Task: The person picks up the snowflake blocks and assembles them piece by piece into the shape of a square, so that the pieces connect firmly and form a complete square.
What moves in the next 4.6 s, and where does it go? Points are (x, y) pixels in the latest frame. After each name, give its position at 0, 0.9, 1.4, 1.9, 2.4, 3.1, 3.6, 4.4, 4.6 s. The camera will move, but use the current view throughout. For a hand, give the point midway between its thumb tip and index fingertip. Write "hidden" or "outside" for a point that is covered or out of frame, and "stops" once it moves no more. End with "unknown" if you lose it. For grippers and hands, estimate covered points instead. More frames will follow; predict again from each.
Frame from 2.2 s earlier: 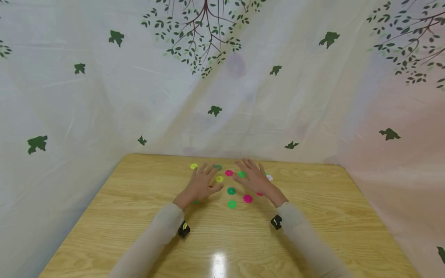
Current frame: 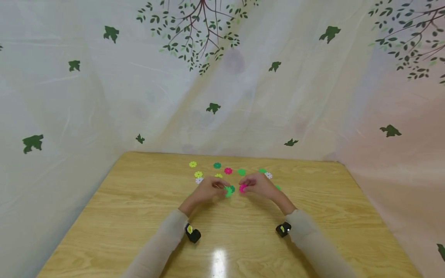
light green snowflake block: (229, 192) (226, 170) (227, 168) (228, 170) (227, 171) (220, 172) stops
pink snowflake block: (243, 188) (234, 167) (234, 166) (234, 168) (233, 169) (226, 172) (227, 170) stops
dark green snowflake block: (232, 188) (232, 188) (232, 188) (232, 188) (232, 188) (232, 188) (231, 189) (236, 165) (236, 165)
left hand: (229, 189) (226, 167) (227, 166) (227, 168) (227, 168) (220, 168) stops
right hand: (242, 188) (234, 168) (234, 167) (234, 168) (232, 168) (230, 176) (233, 190) (236, 164) (236, 164)

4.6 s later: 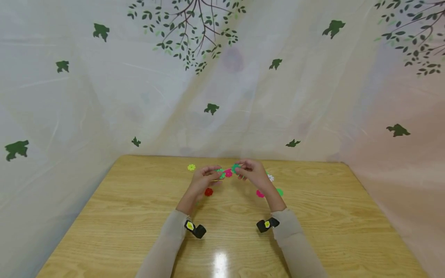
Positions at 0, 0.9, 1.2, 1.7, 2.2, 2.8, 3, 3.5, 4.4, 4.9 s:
light green snowflake block: (222, 174) (225, 175) (227, 176) (225, 181) (223, 183) hidden hidden hidden hidden (214, 178)
dark green snowflake block: (236, 168) (236, 169) (236, 168) (232, 169) (230, 170) (227, 171) (226, 173) (225, 172) (224, 172) (227, 175)
pink snowflake block: (260, 193) (260, 193) (260, 193) (260, 193) (260, 193) (260, 193) (260, 193) (260, 193) (260, 192) (238, 175)
left hand: (222, 171) (225, 172) (226, 172) (230, 172) (231, 172) (229, 171) (229, 172) (228, 172) (227, 172) (230, 175)
right hand: (236, 167) (237, 167) (238, 165) (235, 166) (234, 167) (231, 169) (233, 169) (247, 167) (260, 193) (240, 173)

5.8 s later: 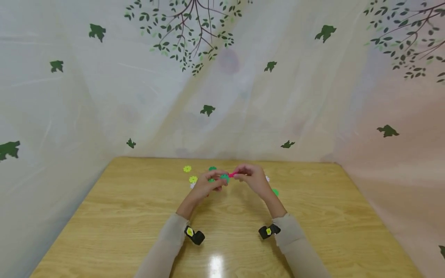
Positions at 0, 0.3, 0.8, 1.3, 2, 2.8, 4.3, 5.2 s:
light green snowflake block: (211, 181) (211, 181) (212, 180) (212, 180) (210, 183) (208, 187) (211, 190) (210, 194)
pink snowflake block: (232, 175) (232, 176) (232, 176) (233, 176) (231, 174) (220, 168) (225, 174) (225, 176)
light green snowflake block: hidden hidden hidden hidden hidden (236, 176) (228, 168) (225, 169)
left hand: (228, 177) (228, 177) (228, 177) (229, 177) (228, 177) (220, 169) (225, 171) (226, 172)
right hand: (235, 174) (234, 174) (234, 174) (236, 174) (234, 173) (237, 177) (228, 163) (226, 165)

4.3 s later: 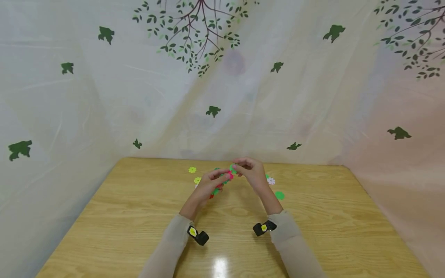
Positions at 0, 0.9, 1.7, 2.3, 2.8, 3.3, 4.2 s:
light green snowflake block: (216, 192) (215, 195) (209, 192) (209, 196) (210, 199) (212, 198) (213, 201)
dark green snowflake block: (225, 181) (225, 184) (214, 179) (215, 182) (213, 184) (215, 183) (217, 186)
pink snowflake block: (230, 175) (230, 177) (223, 176) (217, 176) (215, 177) (217, 177) (218, 179)
light green snowflake block: (233, 169) (230, 170) (218, 166) (218, 168) stops
left hand: (230, 173) (231, 173) (219, 168) (218, 169) stops
right hand: (234, 164) (231, 166) (228, 172) (233, 182) (228, 173) stops

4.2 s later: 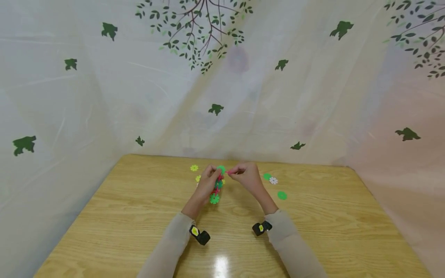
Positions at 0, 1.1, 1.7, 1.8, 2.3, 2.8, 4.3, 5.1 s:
light green snowflake block: (215, 199) (215, 198) (217, 200) (219, 201) (213, 197) (207, 191) (216, 195) (217, 198)
pink snowflake block: (217, 192) (217, 190) (219, 192) (220, 193) (214, 189) (207, 184) (216, 189) (215, 190)
dark green snowflake block: (219, 185) (220, 183) (221, 185) (221, 186) (214, 183) (207, 177) (216, 181) (214, 182)
light green snowflake block: (221, 170) (223, 168) (224, 171) (222, 171) (212, 167) (202, 162) (213, 166) (210, 166)
pink snowflake block: (230, 172) (231, 171) (231, 172) (230, 173) (221, 168) (211, 163) (222, 167) hidden
yellow snowflake block: (223, 181) (223, 181) (223, 181) (223, 181) (223, 181) (220, 181) (228, 164) (224, 164)
left hand: (221, 171) (223, 169) (225, 171) (226, 172) (222, 168) (213, 162) (223, 167) (222, 168)
right hand: (230, 174) (230, 172) (230, 173) (230, 173) (226, 171) (221, 181) (228, 161) (225, 161)

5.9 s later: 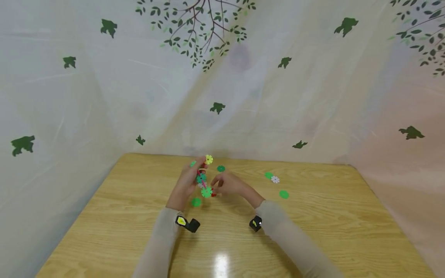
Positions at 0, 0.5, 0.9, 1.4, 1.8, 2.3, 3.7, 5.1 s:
light green snowflake block: (207, 192) (209, 195) (214, 199) (215, 200) (217, 202) (218, 201) (223, 209) (224, 208)
pink snowflake block: (204, 185) (207, 188) (212, 192) (214, 192) (216, 194) (216, 193) (220, 201) (221, 200)
dark green snowflake block: (202, 178) (205, 181) (210, 184) (212, 186) (214, 186) (214, 186) (218, 193) (218, 193)
pink snowflake block: (208, 175) (204, 174) (210, 177) (211, 179) hidden hidden (217, 187) (215, 187)
light green snowflake block: (193, 164) (197, 165) (205, 168) (207, 169) (209, 170) (210, 169) hidden (211, 176)
yellow snowflake block: (209, 159) (214, 162) (221, 167) (223, 168) (226, 168) (226, 166) (228, 175) (226, 172)
red snowflake block: (213, 194) (220, 191) (229, 169) (231, 165) (233, 166) (232, 164) (233, 171) (232, 168)
light green snowflake block: (269, 175) (269, 175) (269, 175) (269, 175) (269, 175) (269, 175) (270, 176) (243, 165)
left hand: (206, 160) (212, 163) (219, 167) (222, 168) (223, 169) (224, 167) (231, 176) (229, 173)
right hand: (213, 190) (220, 192) (229, 169) (232, 165) (232, 165) (232, 163) (270, 183) (246, 165)

